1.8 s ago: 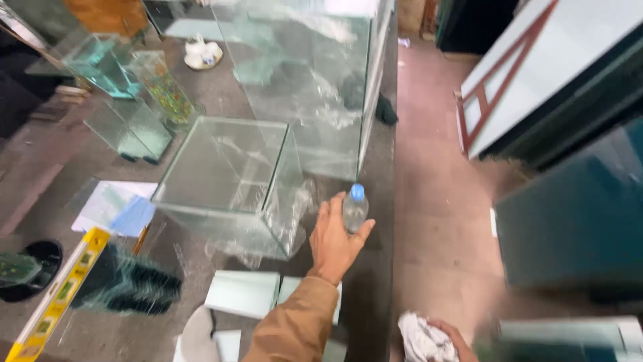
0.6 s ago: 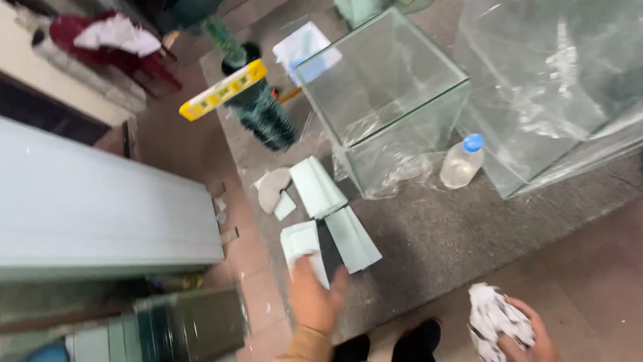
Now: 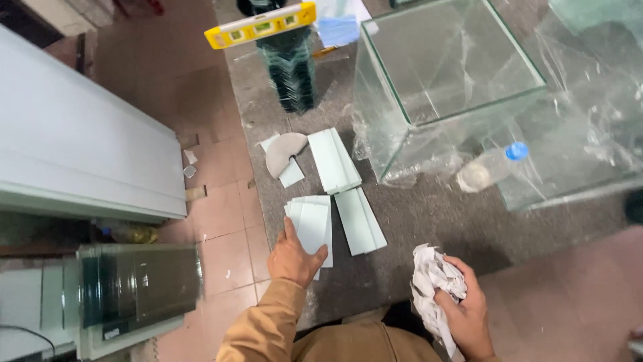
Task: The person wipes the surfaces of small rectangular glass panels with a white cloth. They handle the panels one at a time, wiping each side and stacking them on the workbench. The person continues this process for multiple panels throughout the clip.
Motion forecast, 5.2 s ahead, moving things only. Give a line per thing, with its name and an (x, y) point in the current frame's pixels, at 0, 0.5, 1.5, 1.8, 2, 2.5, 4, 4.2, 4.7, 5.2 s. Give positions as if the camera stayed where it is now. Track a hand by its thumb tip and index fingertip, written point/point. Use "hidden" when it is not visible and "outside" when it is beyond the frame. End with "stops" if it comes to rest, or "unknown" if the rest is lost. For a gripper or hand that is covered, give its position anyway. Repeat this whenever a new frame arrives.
crumpled white cloth: (435, 290) (439, 266) (415, 283) (432, 320) (468, 283) (459, 278) (426, 266) (421, 289) (415, 262) (436, 234)
bunch of small pale glass panels: (313, 230) (368, 252) (399, 269) (361, 248) (368, 243) (404, 271) (416, 278) (406, 257) (409, 276) (421, 268)
left hand: (324, 247)/(285, 217) (366, 245)/(342, 239) (383, 262)/(383, 271) (335, 244)/(337, 226) (342, 242)/(331, 237) (404, 249)/(385, 230) (386, 252)/(434, 258) (381, 248)/(429, 254) (378, 244)/(422, 243) (409, 239)/(448, 231)
right hand: (439, 293)/(443, 260) (453, 266)/(431, 226) (430, 279)/(404, 257) (445, 330)/(424, 315) (477, 280)/(459, 263) (448, 264)/(444, 239) (426, 251)/(426, 241) (418, 286)/(417, 275) (396, 249)/(394, 227) (429, 213)/(434, 209)

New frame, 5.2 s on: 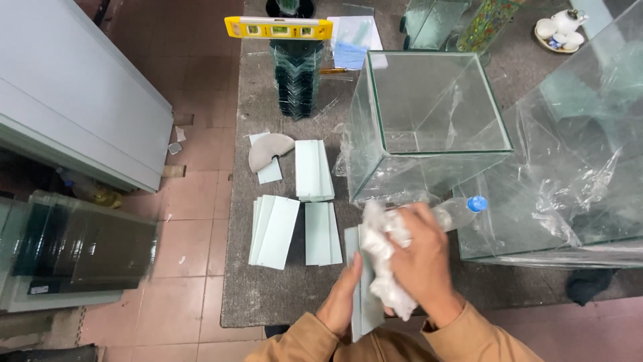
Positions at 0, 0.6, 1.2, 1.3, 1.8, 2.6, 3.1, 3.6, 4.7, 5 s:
crumpled white cloth: (384, 253) (424, 282) (435, 280) (431, 285) (409, 300) (416, 282) (455, 342) outside (416, 289) (370, 275)
bunch of small pale glass panels: (362, 282) (369, 252) (353, 253) (348, 266) (367, 271) (387, 279) (393, 258) (383, 253) stops
bunch of small pale glass panels: (323, 233) (323, 233) (323, 233) (323, 233) (323, 233) (323, 233) (323, 233) (329, 227) (356, 250) (344, 254)
left hand: (358, 251)/(397, 254) (382, 290)/(349, 221) (377, 245)/(337, 221) (338, 234)/(340, 235) (369, 249)/(329, 236) (383, 254)/(376, 243) (382, 247)/(376, 241) (363, 258)/(343, 246) (344, 255)/(327, 237) (332, 257)/(327, 237)
right hand: (382, 232)/(388, 229) (419, 257)/(418, 244) (420, 257)/(413, 243) (420, 258)/(412, 248) (394, 258)/(386, 254) (401, 242)/(401, 244) (453, 313)/(470, 322) outside/(453, 348) (425, 305)/(412, 272) (383, 288)/(360, 260)

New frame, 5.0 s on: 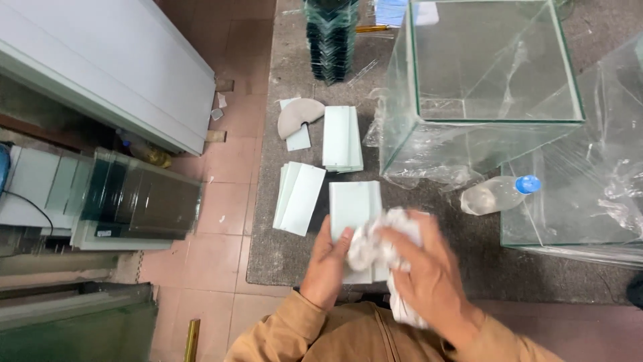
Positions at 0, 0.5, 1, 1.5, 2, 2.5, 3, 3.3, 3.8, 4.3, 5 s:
crumpled white cloth: (388, 251) (374, 256) (354, 240) (356, 241) (404, 257) (396, 269) (401, 232) (389, 255) (462, 239) (404, 270) (457, 230)
bunch of small pale glass panels: (357, 226) (347, 227) (354, 204) (355, 205) (320, 207) (342, 220) (340, 226) (334, 221) (335, 197) (338, 196) (345, 206)
left hand: (350, 229)/(348, 208) (339, 233)/(326, 218) (336, 245)/(354, 224) (350, 240)/(346, 241) (325, 204)/(324, 187) (349, 209)/(363, 199) (355, 218)/(359, 200) (346, 213)/(348, 195) (327, 195)/(328, 176) (337, 197)/(337, 182) (350, 212)/(343, 199)
right hand: (401, 266)/(378, 235) (383, 271)/(364, 231) (375, 247)/(347, 220) (364, 239)/(360, 213) (405, 246)/(404, 222) (401, 267)/(394, 241) (388, 223)/(403, 216) (378, 244)/(396, 242) (474, 209)/(476, 210) (406, 267)/(420, 241) (466, 201)/(473, 191)

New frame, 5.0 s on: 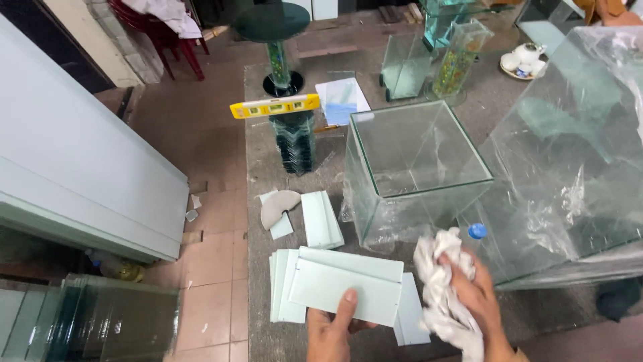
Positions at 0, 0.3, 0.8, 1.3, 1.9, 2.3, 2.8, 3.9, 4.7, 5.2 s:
crumpled white cloth: (444, 287) (412, 332) (417, 352) (417, 358) (395, 358) (457, 331) outside (474, 353) (467, 356) (467, 357)
bunch of small pale glass panels: (347, 287) (346, 274) (370, 294) (359, 325) (360, 309) (367, 314) (409, 309) (415, 311) stops
left hand: (350, 291)/(341, 280) (337, 285)/(325, 266) (373, 326)/(357, 302) (356, 326)/(357, 311) (361, 311)/(361, 300) (363, 307)/(364, 300) (405, 313)/(399, 306) (407, 314)/(403, 314) (405, 311)/(397, 320) (404, 313)/(399, 321)
right hand: (443, 259)/(446, 249) (418, 303)/(399, 298) (406, 309)/(393, 306) (386, 318)/(379, 318) (374, 334)/(370, 333) (448, 292)/(446, 293) (507, 353)/(505, 360) (439, 317)/(440, 315) (444, 325)/(447, 321) (443, 324)/(445, 317)

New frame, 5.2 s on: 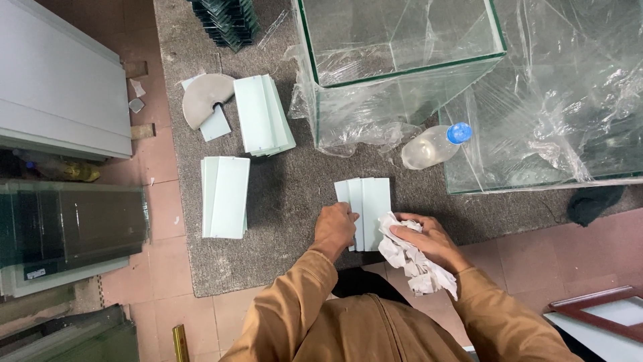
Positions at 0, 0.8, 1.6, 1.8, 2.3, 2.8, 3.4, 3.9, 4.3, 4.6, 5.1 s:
crumpled white cloth: (414, 258) (416, 260) (415, 262) (413, 262) (414, 264) (424, 308) (411, 308) (403, 298) (382, 281) (380, 282) (391, 286)
bunch of small pale glass panels: (370, 214) (370, 214) (369, 213) (369, 213) (368, 214) (327, 197) stops
left hand: (358, 215)/(352, 223) (357, 215)/(353, 219) (358, 211)/(354, 219) (358, 213)/(354, 220) (358, 214)/(354, 220) (258, 201)/(209, 184) (352, 182)/(352, 167) (347, 181)/(344, 174) (316, 172)/(315, 163) (316, 174)/(315, 164) (312, 177)/(307, 162)
right hand: (395, 229)/(400, 219) (396, 229)/(399, 217) (395, 233)/(397, 217) (395, 234)/(398, 218) (392, 233)/(396, 213) (410, 272)/(419, 254) (352, 253)/(353, 265) (399, 267)/(394, 275) (364, 245)/(351, 260) (364, 246)/(352, 262) (370, 247)/(359, 262)

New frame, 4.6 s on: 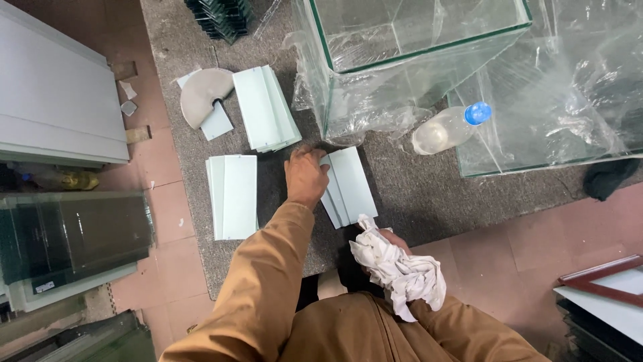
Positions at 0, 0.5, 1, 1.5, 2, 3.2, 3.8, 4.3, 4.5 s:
crumpled white cloth: (398, 269) (411, 274) (406, 254) (434, 282) (375, 306) (375, 277) (385, 272) (380, 288) (419, 256)
bunch of small pale glass panels: (236, 197) (236, 197) (235, 186) (232, 194) (291, 266) (333, 264) (343, 257) (345, 264) (342, 264)
left hand: (326, 165)/(324, 155) (325, 169)/(318, 154) (262, 196)/(221, 186) (256, 197)/(228, 186) (305, 265)/(304, 223) (318, 235)/(344, 234) (314, 224)/(335, 214) (313, 233)/(364, 230) (291, 229)/(323, 210)
right hand: (379, 235)/(367, 252) (387, 236)/(376, 252) (387, 239)/(377, 216) (409, 240)/(406, 233) (334, 282)/(313, 243) (362, 237)/(378, 219) (362, 243)/(390, 221) (357, 268)/(369, 239) (392, 224)/(417, 205)

